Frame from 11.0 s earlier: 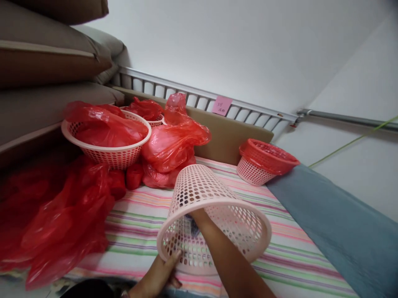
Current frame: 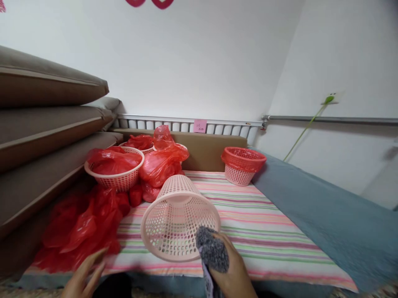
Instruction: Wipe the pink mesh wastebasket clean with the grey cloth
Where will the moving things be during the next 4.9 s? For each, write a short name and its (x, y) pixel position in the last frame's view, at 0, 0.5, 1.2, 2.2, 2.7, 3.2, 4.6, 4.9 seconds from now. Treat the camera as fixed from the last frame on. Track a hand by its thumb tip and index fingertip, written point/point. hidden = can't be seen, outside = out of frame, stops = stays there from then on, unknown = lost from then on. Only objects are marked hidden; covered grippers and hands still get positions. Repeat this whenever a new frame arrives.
pink mesh wastebasket: (180, 218) (180, 218) (181, 218) (185, 222) (180, 221) (179, 221) (210, 239) (212, 240)
grey cloth: (211, 254) (214, 261) (175, 248) (195, 259) (190, 258) (191, 260) (202, 293) outside
left hand: (115, 253)/(115, 241) (175, 267)/(170, 239) (180, 251)/(172, 238) (191, 261)/(193, 251) (187, 266)/(187, 243) (187, 260)/(191, 246) outside/(203, 288) outside
right hand: (206, 256)/(206, 236) (208, 251)/(210, 238) (211, 240)/(209, 234) (207, 238)/(203, 241) (200, 243)/(198, 242) (201, 244)/(196, 244) (248, 256)/(238, 261) (260, 257)/(256, 235)

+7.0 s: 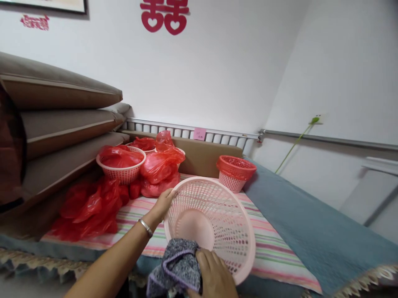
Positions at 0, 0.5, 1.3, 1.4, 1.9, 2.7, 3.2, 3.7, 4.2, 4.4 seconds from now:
pink mesh wastebasket: (208, 228) (207, 230) (199, 220) (198, 218) (192, 216) (180, 212) (187, 209) (176, 211) (186, 208) (186, 206)
grey cloth: (176, 267) (162, 242) (210, 253) (208, 253) (166, 232) (158, 235) (196, 236) (194, 243) (192, 250) (187, 247)
left hand: (178, 191)/(181, 194) (175, 199)/(177, 198) (173, 198)/(174, 191) (173, 200)/(173, 192) unknown
right hand: (190, 279)/(193, 253) (167, 257)/(167, 230) (214, 262)/(215, 265) (211, 259)/(212, 262) (165, 230)/(166, 237) (163, 235)/(161, 244) (205, 243)/(203, 249) unknown

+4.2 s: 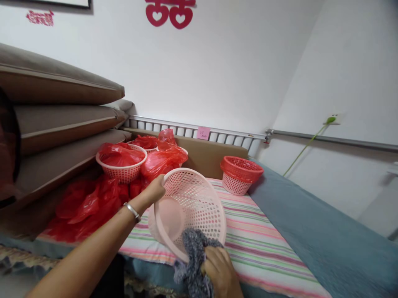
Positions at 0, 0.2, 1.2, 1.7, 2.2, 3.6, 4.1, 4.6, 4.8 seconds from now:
pink mesh wastebasket: (187, 213) (188, 210) (187, 211) (184, 215) (183, 211) (196, 210) (185, 209) (179, 205) (183, 202)
grey cloth: (194, 262) (188, 258) (182, 268) (159, 241) (188, 258) (184, 260) (180, 257) (192, 245) (179, 245)
left hand: (165, 190)/(172, 179) (164, 196)/(166, 179) (178, 181)/(180, 178) (171, 172)/(171, 172) (168, 174)/(169, 174) (167, 201)/(171, 184) (169, 187)/(174, 183) (158, 182)/(161, 177) (155, 204)/(157, 187)
right hand: (205, 272)/(200, 274) (200, 263)/(195, 267) (197, 275)/(188, 269) (157, 243)/(158, 221) (194, 258)/(183, 242) (188, 259)/(180, 244) (189, 256)/(181, 238) (197, 241)/(188, 232) (184, 246)/(176, 234)

